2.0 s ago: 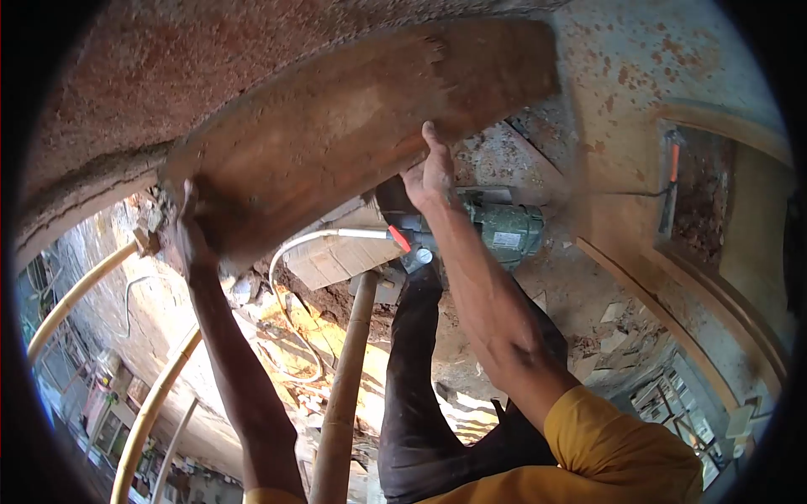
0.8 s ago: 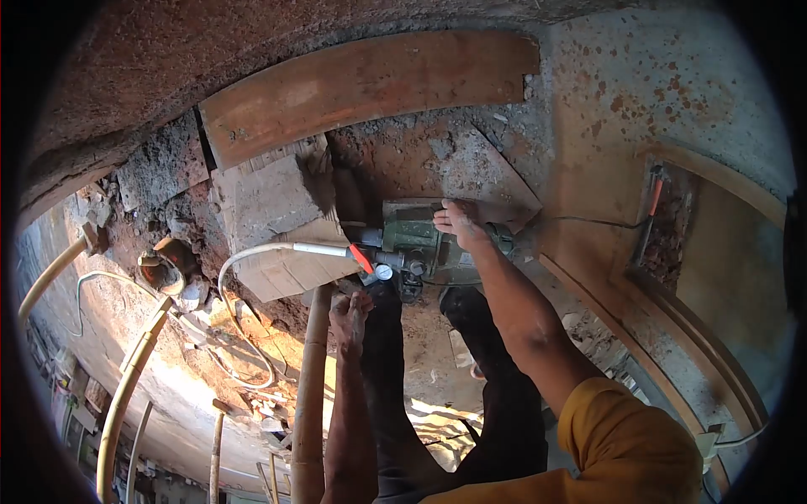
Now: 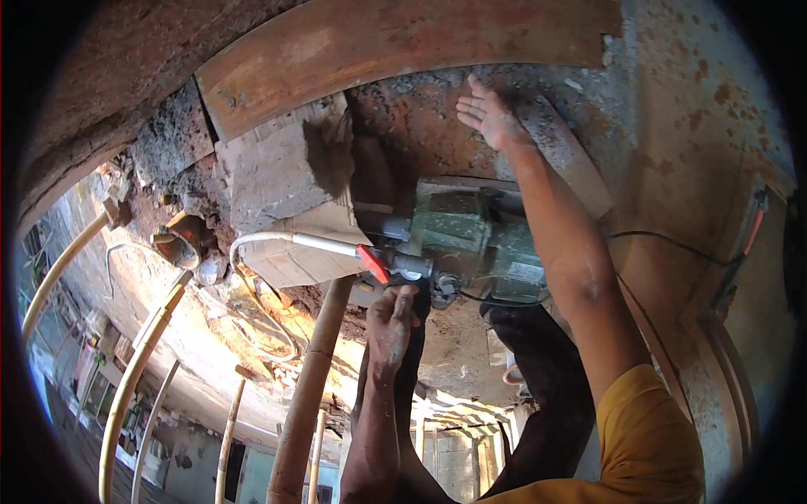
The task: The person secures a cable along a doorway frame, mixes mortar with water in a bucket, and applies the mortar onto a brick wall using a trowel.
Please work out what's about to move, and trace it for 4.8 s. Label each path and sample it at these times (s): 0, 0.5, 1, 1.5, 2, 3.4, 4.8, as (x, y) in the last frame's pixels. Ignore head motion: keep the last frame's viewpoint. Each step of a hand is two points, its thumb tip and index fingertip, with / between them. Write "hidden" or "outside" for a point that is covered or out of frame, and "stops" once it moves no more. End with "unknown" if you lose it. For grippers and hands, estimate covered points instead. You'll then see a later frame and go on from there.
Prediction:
long wooden plank: (403, 35) (389, 38) (406, 25) (410, 23) (390, 20) (389, 33) (383, 16)
left hand: (409, 289)/(417, 298) (408, 282)/(418, 291) (417, 274)/(427, 288) (414, 270)/(423, 281) (407, 260)/(415, 275) (404, 254)/(416, 263) (479, 438)/(485, 431)
right hand: (472, 77)/(469, 93) (453, 47)/(448, 54) (451, 33)/(457, 22) (482, 31)/(488, 21) (463, 26)/(465, 19) (444, 41)/(448, 46) (594, 385)/(589, 380)

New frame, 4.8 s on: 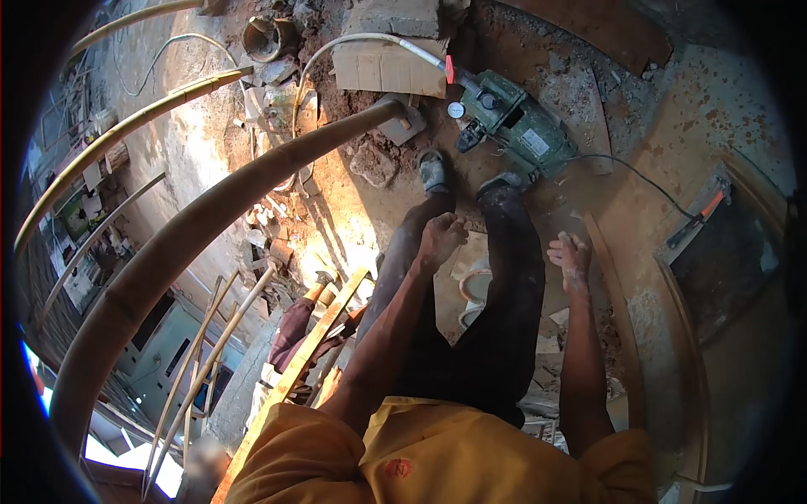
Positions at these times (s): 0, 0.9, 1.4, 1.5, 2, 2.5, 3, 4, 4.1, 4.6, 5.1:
round mortar bucket: (267, 38) (267, 38) (267, 38) (267, 38) (267, 38) (267, 38) (267, 38) (267, 38) (267, 38) (280, 31) (207, 46)
wooden-handled trowel: (260, 25) (260, 25) (260, 25) (260, 25) (260, 25) (260, 25) (260, 25) (260, 25) (260, 25) (276, 17) (202, 27)
left hand: (461, 222)/(465, 226) (287, 282)/(287, 265) (327, 336)/(331, 333) (323, 332)/(327, 330) (224, 282)/(229, 274) (243, 287)/(248, 283) (200, 176)/(205, 176) (251, 53)/(256, 54) (255, 52)/(260, 52) (261, 47)/(267, 46) (192, 61)/(196, 64)
right hand: (563, 232)/(559, 234) (99, 405)/(64, 385) (91, 396)/(67, 381) (88, 387)/(67, 369) (78, 344)/(74, 348) (82, 354)/(68, 350) (77, 366)/(62, 342) (112, 428)/(137, 442) (104, 408)/(122, 408) (114, 428)/(138, 442) (97, 374)/(121, 382)

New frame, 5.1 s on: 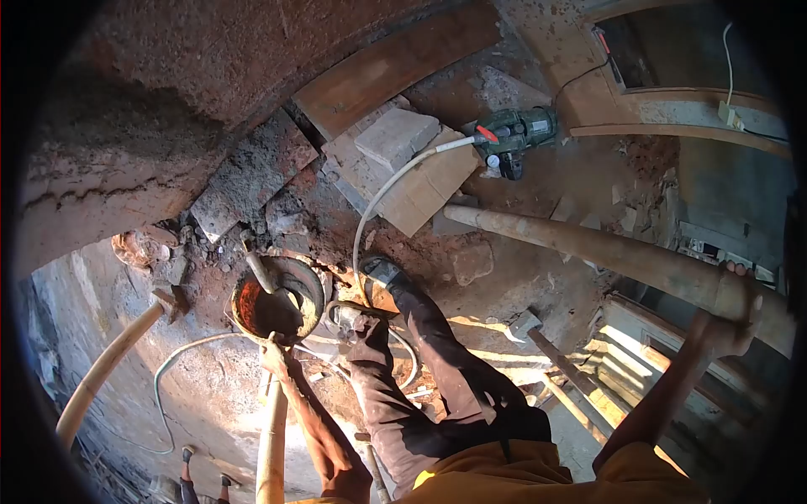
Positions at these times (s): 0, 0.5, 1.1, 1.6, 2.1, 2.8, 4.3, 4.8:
round mortar bucket: (277, 300) (201, 343) (155, 116) outside outside outside outside outside
wooden-handled trowel: (262, 276) (167, 290) (178, 53) outside outside outside outside outside
left hand: (272, 333)/(278, 332) (201, 405)/(200, 398) (116, 214)/(118, 209) (112, 86)/(115, 90) outside outside outside outside
right hand: (758, 304)/(750, 266) (751, 300)/(745, 272) (733, 295)/(729, 275) (732, 295)/(727, 283) (582, 232)/(568, 250) outside outside unknown

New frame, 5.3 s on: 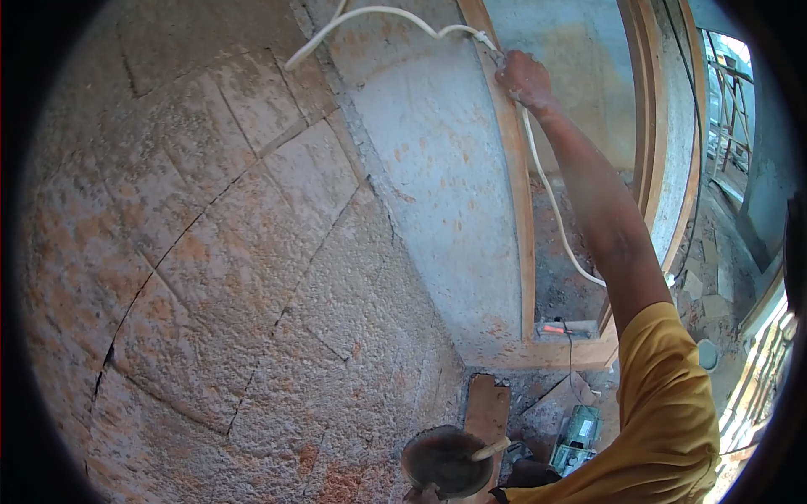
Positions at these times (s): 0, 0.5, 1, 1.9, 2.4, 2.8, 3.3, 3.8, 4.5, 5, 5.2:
round mortar bucket: (448, 462) (460, 465) (468, 457) (480, 412) (486, 402) stops
wooden-handled trowel: (489, 450) (504, 457) (504, 451) (501, 404) (503, 415) stops
white electrical cable: (483, 38) (483, 35) (606, 254) (617, 247) (623, 244) (623, 244) (623, 244) (484, 33) stops
left hand: (438, 480)/(432, 480) (443, 478)/(440, 478) (456, 483)/(452, 483) (471, 427)/(469, 430) (468, 424)/(471, 431) (430, 286)/(430, 286) (389, 117)/(382, 121) (437, 9)/(436, 21) (428, 5)/(432, 17) (457, 13)/(453, 19) (458, 16)/(456, 21)
right hand: (502, 70)/(506, 64) (503, 74)/(504, 61) (524, 172)/(527, 162) (584, 464)/(586, 467) (548, 443)/(548, 444) (540, 317)/(538, 319) (530, 108)/(530, 97) (507, 70)/(505, 63) (513, 95)/(510, 84) (521, 102)/(523, 99) (515, 96)/(517, 96)

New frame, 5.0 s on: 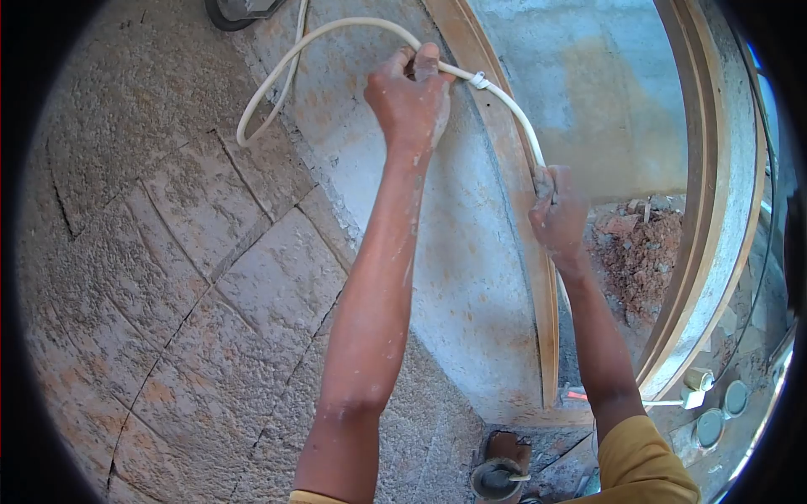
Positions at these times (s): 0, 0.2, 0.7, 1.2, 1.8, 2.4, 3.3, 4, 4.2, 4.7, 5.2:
left hand: (434, 49)/(433, 58) (437, 54)/(437, 61) (446, 43)/(433, 52) (374, 73)/(371, 76) (353, 44)/(353, 44) (433, 7)/(423, 24) (458, 28)/(438, 33) (472, 44)/(450, 52) (463, 42)/(442, 47) (469, 48)/(458, 64) (406, 102)/(400, 109)
right hand: (543, 176)/(546, 172) (535, 168)/(539, 165) (528, 147)/(528, 125) (536, 155)/(533, 141) (525, 145)/(526, 124) (527, 144)/(522, 121) (534, 147)/(521, 121) (536, 150)/(526, 124) (539, 150)/(526, 123) (521, 130)/(516, 110) (518, 134)/(512, 106)

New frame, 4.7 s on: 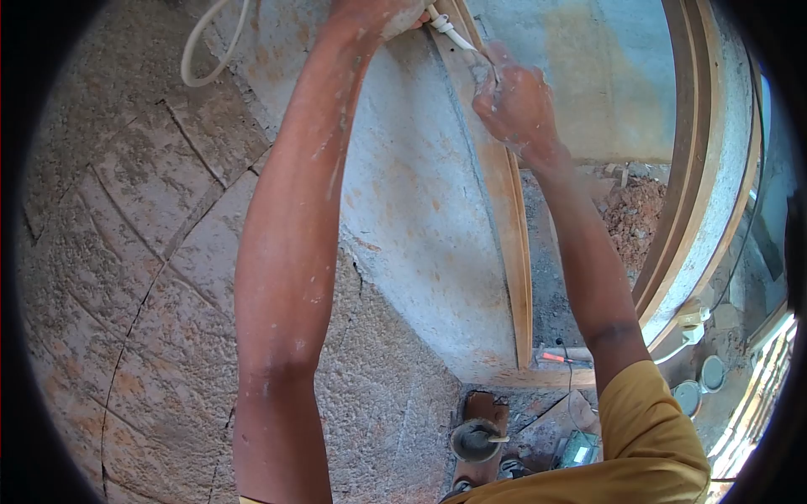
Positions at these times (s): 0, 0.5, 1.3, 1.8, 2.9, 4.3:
left hand: outside/(417, 6) (355, 47)/(352, 56) outside unknown

